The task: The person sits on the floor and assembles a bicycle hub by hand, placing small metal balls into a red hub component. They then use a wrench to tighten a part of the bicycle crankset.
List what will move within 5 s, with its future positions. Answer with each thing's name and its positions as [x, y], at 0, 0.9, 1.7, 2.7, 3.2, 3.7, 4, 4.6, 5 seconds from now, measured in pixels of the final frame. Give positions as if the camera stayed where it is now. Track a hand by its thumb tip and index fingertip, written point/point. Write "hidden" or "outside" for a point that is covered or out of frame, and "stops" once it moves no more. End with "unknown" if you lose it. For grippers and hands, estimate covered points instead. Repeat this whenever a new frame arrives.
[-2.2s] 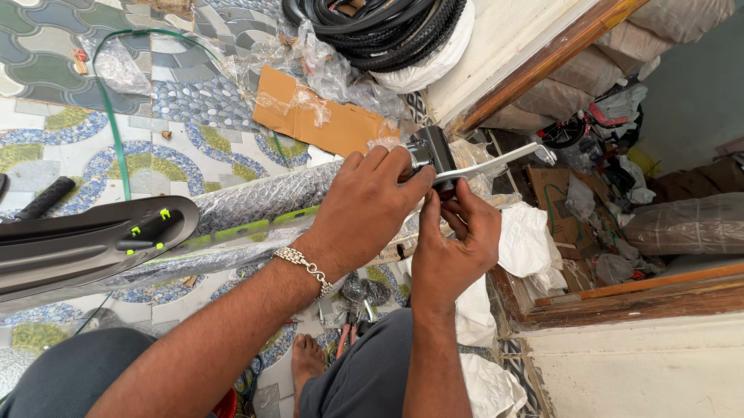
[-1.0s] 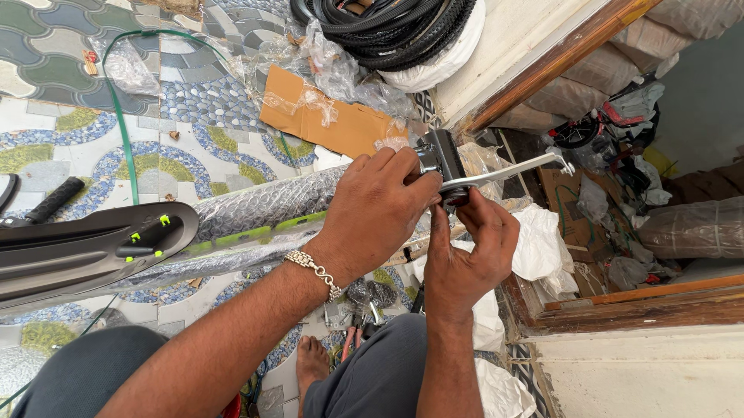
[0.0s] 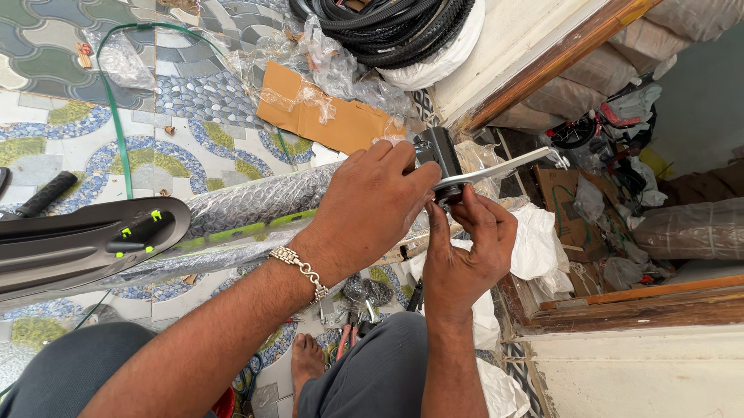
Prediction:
silver flat metal bracket: [472, 176] [471, 176] [470, 172] [463, 181] [457, 184] [462, 181] stops
left hand: [425, 196]/[422, 183] [422, 198]/[423, 183] [420, 197]/[423, 179] [414, 200]/[420, 190] [413, 202]/[419, 192] [409, 201]/[423, 182] [390, 199]/[398, 188] [384, 208]/[382, 208] [385, 210]/[382, 208]
right hand: [431, 206]/[462, 187] [442, 197]/[459, 191] [433, 199]/[469, 183] [458, 191]/[466, 200] [457, 194]/[463, 201] [444, 195]/[462, 201] [444, 193]/[461, 200] [440, 193]/[463, 197] [440, 203]/[456, 192]

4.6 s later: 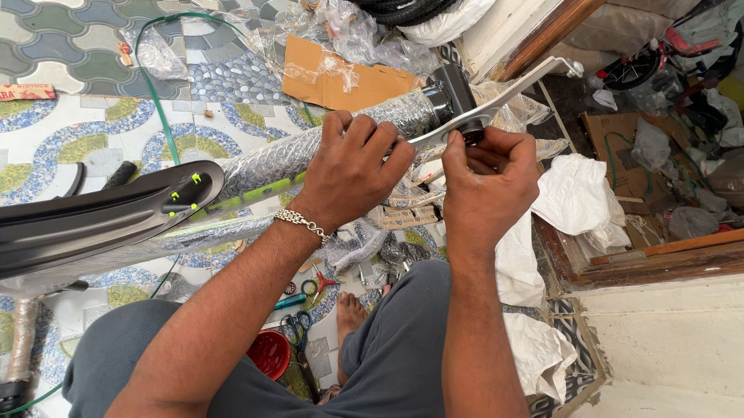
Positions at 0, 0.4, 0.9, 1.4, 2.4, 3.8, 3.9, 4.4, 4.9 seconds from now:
silver flat metal bracket: [479, 113] [477, 113] [473, 119] [463, 112] [464, 111] [461, 112] [460, 116] [463, 128] [471, 135]
black threaded bottom bracket cup: [471, 132] [465, 133] [469, 133] [461, 128] [458, 128] [449, 132] [448, 134] [444, 147] [456, 154]
left hand: [397, 154]/[394, 153] [398, 156]/[395, 153] [397, 152]/[400, 141] [395, 154]/[410, 125] [394, 151]/[406, 125] [398, 153]/[437, 121] [398, 153]/[427, 113] [430, 155]/[432, 135] [423, 164]/[431, 146]
right hand: [455, 134]/[481, 136] [455, 144]/[471, 130] [452, 140]/[483, 129] [448, 137]/[473, 123] [446, 135]/[468, 124] [431, 147]/[462, 129] [429, 149]/[462, 132] [428, 162]/[460, 141] [438, 159]/[463, 156]

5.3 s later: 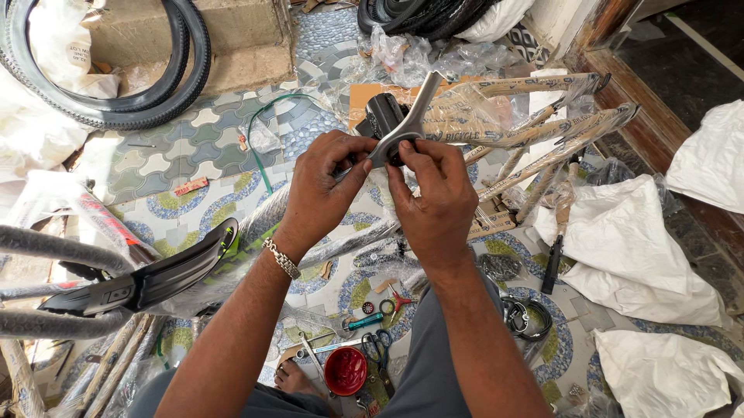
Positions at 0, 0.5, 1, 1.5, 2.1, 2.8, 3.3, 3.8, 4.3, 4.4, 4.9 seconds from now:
right hand: [390, 168]/[402, 147] [395, 157]/[417, 157] [395, 166]/[417, 151] [394, 175]/[431, 148] [403, 171]/[403, 151] [404, 167]/[419, 146] [395, 161]/[422, 151] [399, 184]/[433, 152] [399, 172]/[396, 155] [408, 187]/[395, 170] [393, 156]/[420, 152]

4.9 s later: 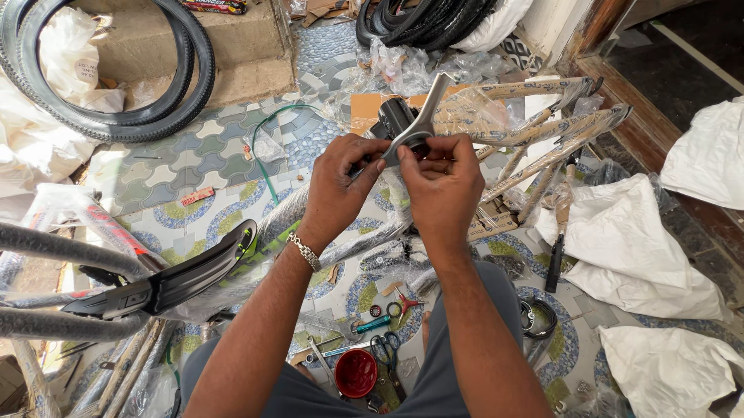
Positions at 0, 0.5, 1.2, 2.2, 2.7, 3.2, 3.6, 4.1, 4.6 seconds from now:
right hand: [403, 151]/[426, 147] [414, 152]/[438, 141] [403, 165]/[405, 157] [393, 163]/[416, 145] [406, 164]/[398, 145] [428, 143]/[418, 151] [424, 132]/[427, 141] [424, 140]/[427, 143] [396, 162]/[411, 150]

